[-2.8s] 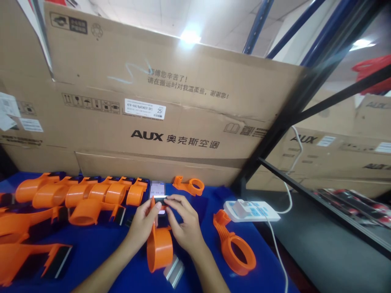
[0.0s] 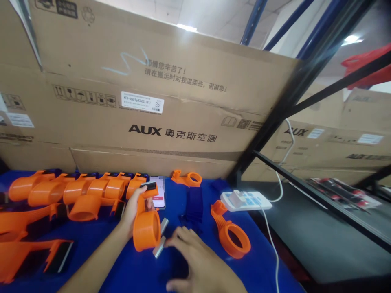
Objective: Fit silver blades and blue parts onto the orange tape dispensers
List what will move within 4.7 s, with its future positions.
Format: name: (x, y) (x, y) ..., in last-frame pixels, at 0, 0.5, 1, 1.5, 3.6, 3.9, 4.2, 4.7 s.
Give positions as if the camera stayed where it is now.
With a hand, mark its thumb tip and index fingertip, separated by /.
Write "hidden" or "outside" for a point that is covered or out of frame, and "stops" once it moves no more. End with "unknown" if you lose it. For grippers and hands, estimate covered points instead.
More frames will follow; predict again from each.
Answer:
orange tape dispenser: (147, 222) (150, 230) (151, 230) (150, 229) (151, 231) (150, 232) (150, 242) (160, 234)
black roller: (149, 186) (156, 192) (156, 193) (155, 191) (154, 196) (153, 197) (157, 204) (164, 198)
small blue clip: (182, 219) (174, 206) (168, 194) (167, 192) (163, 197) (165, 197) (167, 196) (169, 196)
left hand: (147, 186)/(149, 204) (154, 191)/(155, 211) (155, 190)/(156, 208) (154, 191)/(155, 211) (156, 197)/(157, 202) (162, 202)/(162, 192) (162, 210)/(163, 187) (168, 205)/(169, 189)
right hand: (171, 290)/(166, 245) (174, 211)/(171, 201) (166, 199)/(166, 187) (166, 202)/(166, 186) (166, 205)/(163, 194) (163, 209)/(163, 192) (166, 210)/(161, 193) (168, 199)/(172, 194)

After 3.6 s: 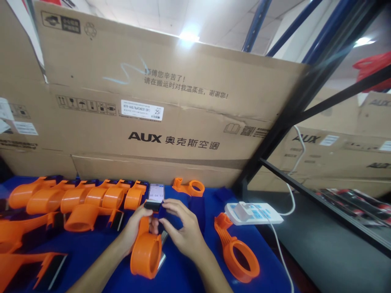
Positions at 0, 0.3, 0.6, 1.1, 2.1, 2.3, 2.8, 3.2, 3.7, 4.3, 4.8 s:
orange tape dispenser: (147, 247) (146, 248) (145, 259) (156, 252) (155, 232) (158, 233) (163, 238) (159, 229) (161, 226) (157, 226) (152, 204)
black roller: (152, 207) (151, 208) (155, 216) (162, 210) hidden hidden hidden hidden hidden hidden hidden
small blue clip: (161, 208) (163, 208) (165, 208) (168, 207) (144, 198) (146, 199) (148, 205) (141, 204) (145, 205) (141, 209) hidden
translucent blue cover: (197, 210) (197, 210) (197, 210) (197, 210) (196, 209) (196, 208) (168, 207) (170, 212) (169, 213) (165, 213) (161, 216)
left hand: (154, 208)/(155, 213) (160, 214)/(161, 202) (159, 224)/(162, 197) (166, 218)/(168, 200) (149, 205)/(158, 194) (147, 208)/(159, 197) (156, 205)/(158, 191) (150, 203)/(153, 189) (150, 205)/(148, 188) (145, 209)/(148, 188) (154, 210)/(145, 195)
right hand: (163, 218)/(161, 206) (160, 223)/(161, 203) (162, 224)/(159, 205) (166, 212)/(170, 206) (200, 206)/(205, 194) (202, 205)/(203, 191) (169, 210)/(165, 198) (165, 215)/(163, 198) (163, 216)/(161, 199) (160, 222)/(163, 198) (160, 225)/(161, 203)

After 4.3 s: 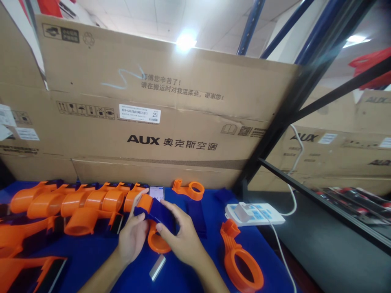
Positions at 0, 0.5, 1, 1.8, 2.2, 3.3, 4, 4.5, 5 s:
orange tape dispenser: (155, 229) (150, 206) (149, 205) (151, 207) (159, 220) hidden hidden (62, 255) (62, 255)
orange tape dispenser: (191, 190) (191, 190) (191, 190) (191, 190) (191, 190) (191, 190) (194, 194) (164, 203) (159, 204)
black roller: hidden hidden hidden hidden (159, 187) hidden hidden (106, 246) (106, 246)
translucent blue cover: (163, 215) (159, 218) (158, 217) (165, 214) (170, 198) hidden hidden hidden hidden
large orange tape dispenser: (18, 275) (18, 275) (18, 275) (18, 275) (18, 275) hidden hidden (4, 276) (4, 276)
left hand: (143, 211)/(147, 191) (152, 212)/(144, 198) (151, 212)/(142, 200) (152, 215)/(147, 194) (166, 230)/(151, 192) unknown
right hand: (159, 224)/(161, 200) (158, 228)/(159, 205) (158, 228)/(159, 206) (165, 221)/(169, 198) (176, 208)/(170, 192) (190, 202)/(195, 193) (200, 198)/(197, 195) (174, 207)/(171, 203) (163, 213)/(165, 213)

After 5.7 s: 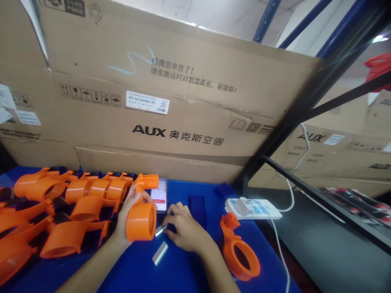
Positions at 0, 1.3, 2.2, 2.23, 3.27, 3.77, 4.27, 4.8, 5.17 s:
orange tape dispenser: (142, 213) (145, 238) (158, 240) (158, 239) (122, 213) (134, 222) (145, 229) (157, 244) (155, 240)
black roller: hidden hidden hidden hidden (144, 217) (152, 215) (180, 202) (168, 205) (163, 203)
silver blade: (161, 230) (178, 196) (170, 196) (167, 193) (129, 173) (144, 180) (154, 186) (157, 192) (159, 196)
left hand: (142, 191)/(143, 196) (153, 199)/(156, 215) (159, 203)/(160, 204) (158, 202)/(159, 203) (123, 180)/(127, 190) (139, 188)/(138, 197) (151, 194)/(151, 194) (167, 210)/(167, 198) (162, 203)/(161, 205)
right hand: (168, 231)/(164, 229) (180, 198)/(180, 204) (177, 198)/(177, 199) (178, 197)/(177, 197) (151, 230)/(143, 220) (155, 225)/(151, 217) (176, 204)/(171, 195) (171, 208)/(168, 198) (172, 210)/(163, 201)

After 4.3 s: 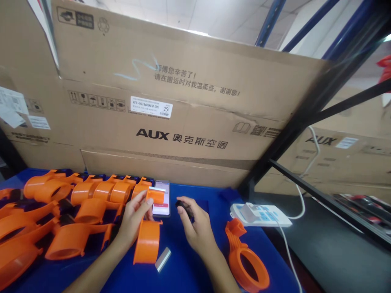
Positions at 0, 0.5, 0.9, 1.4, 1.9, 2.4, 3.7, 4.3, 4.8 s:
orange tape dispenser: (148, 234) (158, 250) (156, 246) (154, 253) (156, 253) (154, 250) (154, 248) (155, 255) (158, 250)
black roller: (183, 206) (171, 209) (165, 207) (164, 210) (165, 212) (162, 208) (162, 207) (163, 210) (161, 206)
silver blade: (157, 190) (160, 195) (161, 199) (164, 205) (165, 207) (163, 203) stops
small blue clip: hidden hidden hidden (190, 231) (190, 231) (190, 231) (190, 215) (180, 210) (176, 204)
translucent blue cover: (203, 210) (203, 210) (203, 210) (203, 210) (195, 204) (195, 207) (203, 205) stops
left hand: (154, 198)/(154, 198) (170, 215)/(170, 202) (165, 207)/(164, 209) (164, 209)/(160, 214) (165, 210)/(161, 216) (162, 207)/(158, 211) (163, 207)/(159, 211) (162, 208)/(161, 217) (161, 206)/(160, 210)
right hand: (179, 208)/(174, 199) (174, 213)/(170, 202) (175, 214)/(166, 204) (199, 201)/(205, 191) (188, 203)/(193, 187) (190, 210)/(191, 198) (184, 217)/(186, 214) (174, 213)/(180, 212) (176, 210)/(178, 209)

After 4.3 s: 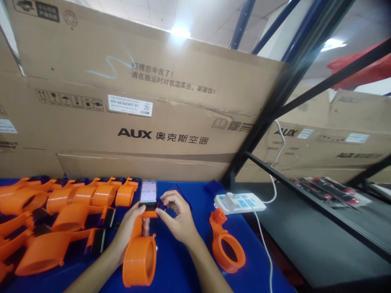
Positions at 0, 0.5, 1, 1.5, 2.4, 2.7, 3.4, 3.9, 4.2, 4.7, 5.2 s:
orange tape dispenser: (140, 251) (142, 246) (135, 248) (140, 249) hidden hidden (148, 243) (147, 236) (149, 240) (150, 224) (149, 221)
small blue clip: (162, 205) (159, 199) (155, 200) (152, 204) (148, 203) (146, 201) (160, 201) (139, 202) (143, 207) (131, 199) (130, 198)
translucent blue cover: (182, 198) (182, 198) (182, 198) (182, 198) (182, 198) (182, 198) (182, 198) (182, 198) (179, 199) (153, 198) (149, 202)
right hand: (157, 208)/(164, 207) (159, 205)/(162, 204) (159, 211)/(155, 198) (156, 213)/(151, 201) (153, 213)/(150, 208) (153, 210)/(149, 202) (154, 210)/(160, 195) (179, 195)/(186, 188) (183, 196)/(184, 196) (163, 205)/(156, 197) (157, 209)/(152, 196)

